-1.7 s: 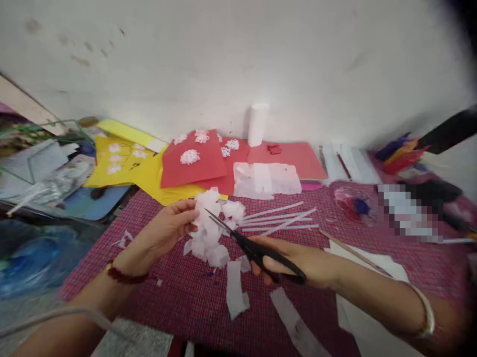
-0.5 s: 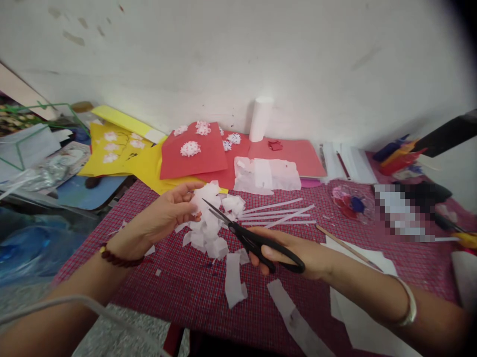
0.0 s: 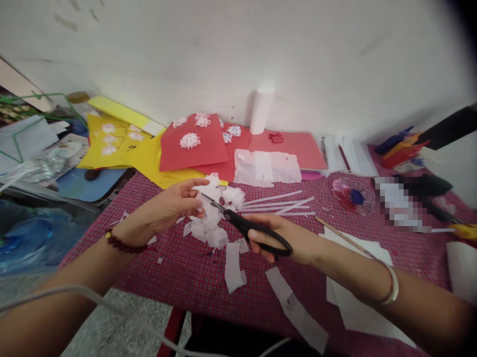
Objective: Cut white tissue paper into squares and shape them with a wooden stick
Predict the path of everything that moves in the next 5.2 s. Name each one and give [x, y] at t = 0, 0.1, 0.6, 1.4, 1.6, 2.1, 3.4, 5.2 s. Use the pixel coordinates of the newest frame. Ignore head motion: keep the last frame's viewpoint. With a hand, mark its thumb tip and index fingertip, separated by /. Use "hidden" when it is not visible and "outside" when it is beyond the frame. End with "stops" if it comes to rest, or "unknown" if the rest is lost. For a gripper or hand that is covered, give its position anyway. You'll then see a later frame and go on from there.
black-handled scissors: [241, 224] [242, 223] [256, 232] [271, 257] [259, 251] [251, 239] [255, 229] [320, 255]
short white tissue strip: [234, 266] [234, 266] [234, 266] [194, 252] [196, 252] [198, 243] [204, 217] hidden
left hand: [207, 206]/[210, 184] [206, 204]/[209, 184] [242, 276]/[223, 277] [204, 228]/[200, 234] [209, 226]/[206, 234] [212, 214]/[212, 228] [207, 218]/[203, 220] [211, 211]/[214, 185]
right hand: [244, 234]/[236, 232] [247, 231]/[238, 232] [265, 258]/[258, 245] [283, 281]/[255, 256] [271, 277]/[245, 252] [256, 249]/[245, 243] [265, 239]/[253, 242] [359, 269]/[311, 268]

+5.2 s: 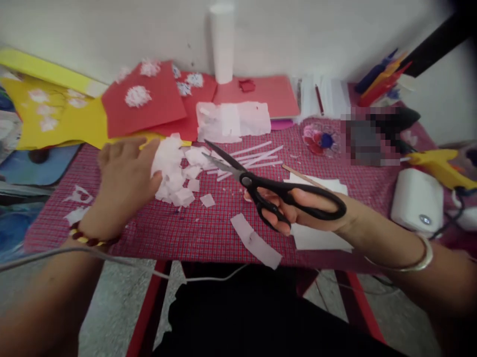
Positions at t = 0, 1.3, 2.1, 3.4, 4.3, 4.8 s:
black-handled scissors: [261, 190] [291, 224] [215, 189] [215, 187] [211, 183] [208, 179]
long white tissue strip: [254, 241] [176, 193] [171, 175] [168, 176] [171, 167] [167, 165]
left hand: [166, 172]/[164, 143] [186, 180]/[183, 185] [177, 180]/[183, 183] [182, 172]/[178, 181] [173, 167]/[173, 177] [168, 166]/[168, 175]
right hand: [289, 193]/[257, 206] [306, 244]/[268, 216] [217, 193]/[208, 198] [215, 194]/[211, 196] [216, 184]/[217, 199] [216, 180]/[213, 199]

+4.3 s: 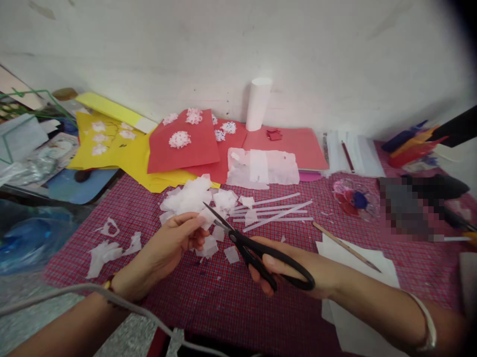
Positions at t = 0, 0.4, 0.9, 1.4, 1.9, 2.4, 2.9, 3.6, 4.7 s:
black-handled scissors: [248, 248] [247, 244] [258, 250] [358, 272] [392, 332] [392, 328] [389, 313] [390, 312] outside
long white tissue strip: [206, 219] [203, 216] [203, 209] hidden hidden hidden hidden hidden hidden
stained white tissue sheet: [248, 169] [248, 169] [248, 169] [248, 169] [248, 169] [248, 169] [255, 183] [276, 226] [281, 245]
left hand: [208, 219]/[205, 227] [204, 216]/[201, 224] [207, 225]/[213, 189] [208, 215]/[217, 194] [250, 210]/[252, 206] [200, 193]/[201, 188] unknown
right hand: [259, 259]/[251, 264] [262, 256]/[247, 264] [281, 258]/[253, 271] [411, 308]/[337, 280] outside outside outside/[365, 323] [426, 349]/[363, 311] outside/[384, 339]

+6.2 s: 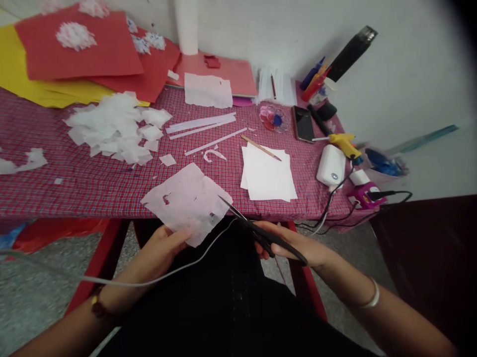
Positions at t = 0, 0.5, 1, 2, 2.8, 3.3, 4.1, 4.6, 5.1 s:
black-handled scissors: [259, 233] [251, 228] [247, 226] [238, 225] [224, 215] [224, 206] [256, 241] [243, 237] [230, 229]
stained white tissue sheet: [187, 202] [188, 201] [188, 202] [193, 210] [197, 218] [182, 217] [162, 209] [163, 209] [166, 210]
left hand: [197, 226]/[201, 218] [202, 218]/[206, 207] [195, 216]/[200, 203] [202, 226]/[212, 220] [203, 232]/[212, 220] [192, 232]/[199, 226] [182, 222]/[188, 225] [191, 228]/[194, 221] [195, 229]/[197, 232]
right hand: [272, 250]/[247, 230] [260, 245]/[242, 227] [262, 240]/[240, 232] [245, 239]/[236, 238] [228, 226]/[225, 230] [235, 207]/[224, 222] [272, 261]/[246, 243] [257, 256]/[240, 247] [236, 246]/[230, 237]

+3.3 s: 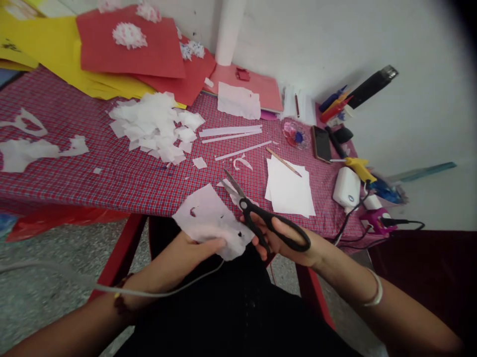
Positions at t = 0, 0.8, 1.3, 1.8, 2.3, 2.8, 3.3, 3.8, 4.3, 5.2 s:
black-handled scissors: [257, 215] [286, 254] [273, 249] [258, 238] [252, 237] [247, 235] [245, 233] [235, 231] [235, 228] [260, 203]
stained white tissue sheet: [212, 221] [193, 211] [194, 211] [194, 212] [199, 215] [204, 224] [205, 226] [207, 233] [208, 232] [178, 201]
left hand: [224, 238]/[228, 232] [212, 226]/[215, 229] [222, 233]/[223, 227] [224, 235]/[224, 238] [221, 227]/[228, 233] [224, 234]/[232, 229] [222, 232]/[232, 234] [225, 236]/[234, 230] [225, 237]/[234, 235] [197, 210]/[197, 205]
right hand: [272, 219]/[253, 231] [308, 277]/[271, 255] [295, 271]/[265, 258] [270, 257]/[253, 246] [268, 254]/[252, 247] [255, 251]/[244, 242] [255, 250]/[245, 247] [237, 250]/[229, 237] [235, 244]/[229, 235] [283, 221]/[250, 214]

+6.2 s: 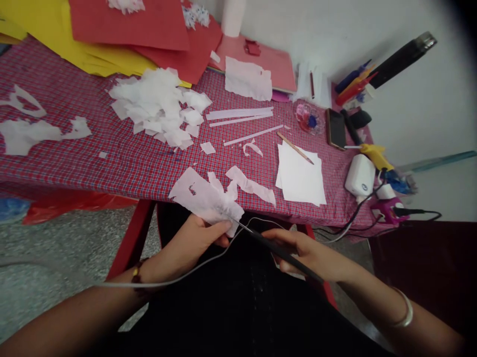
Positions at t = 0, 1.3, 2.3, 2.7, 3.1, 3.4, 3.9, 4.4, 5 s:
black-handled scissors: [274, 248] [251, 232] [237, 221] [237, 212] [262, 195] [276, 191] [269, 163] [245, 142] [236, 131]
stained white tissue sheet: [206, 200] [207, 207] [206, 211] [205, 212] [199, 199] [207, 169] [185, 110] [177, 107] [132, 102]
left hand: [234, 223]/[231, 231] [219, 217]/[222, 227] [209, 212]/[215, 225] [211, 208]/[215, 215] [209, 191]/[205, 191] [203, 127]/[199, 130] [203, 116]/[208, 105] [193, 117]/[209, 95] [147, 101]/[135, 102]
right hand: [274, 269]/[256, 244] [260, 253]/[246, 238] [245, 238]/[236, 233] [263, 222]/[228, 228] [296, 203]/[242, 208] [308, 208]/[258, 203] [285, 176]/[252, 177] [254, 148]/[235, 161] [241, 125]/[228, 148]

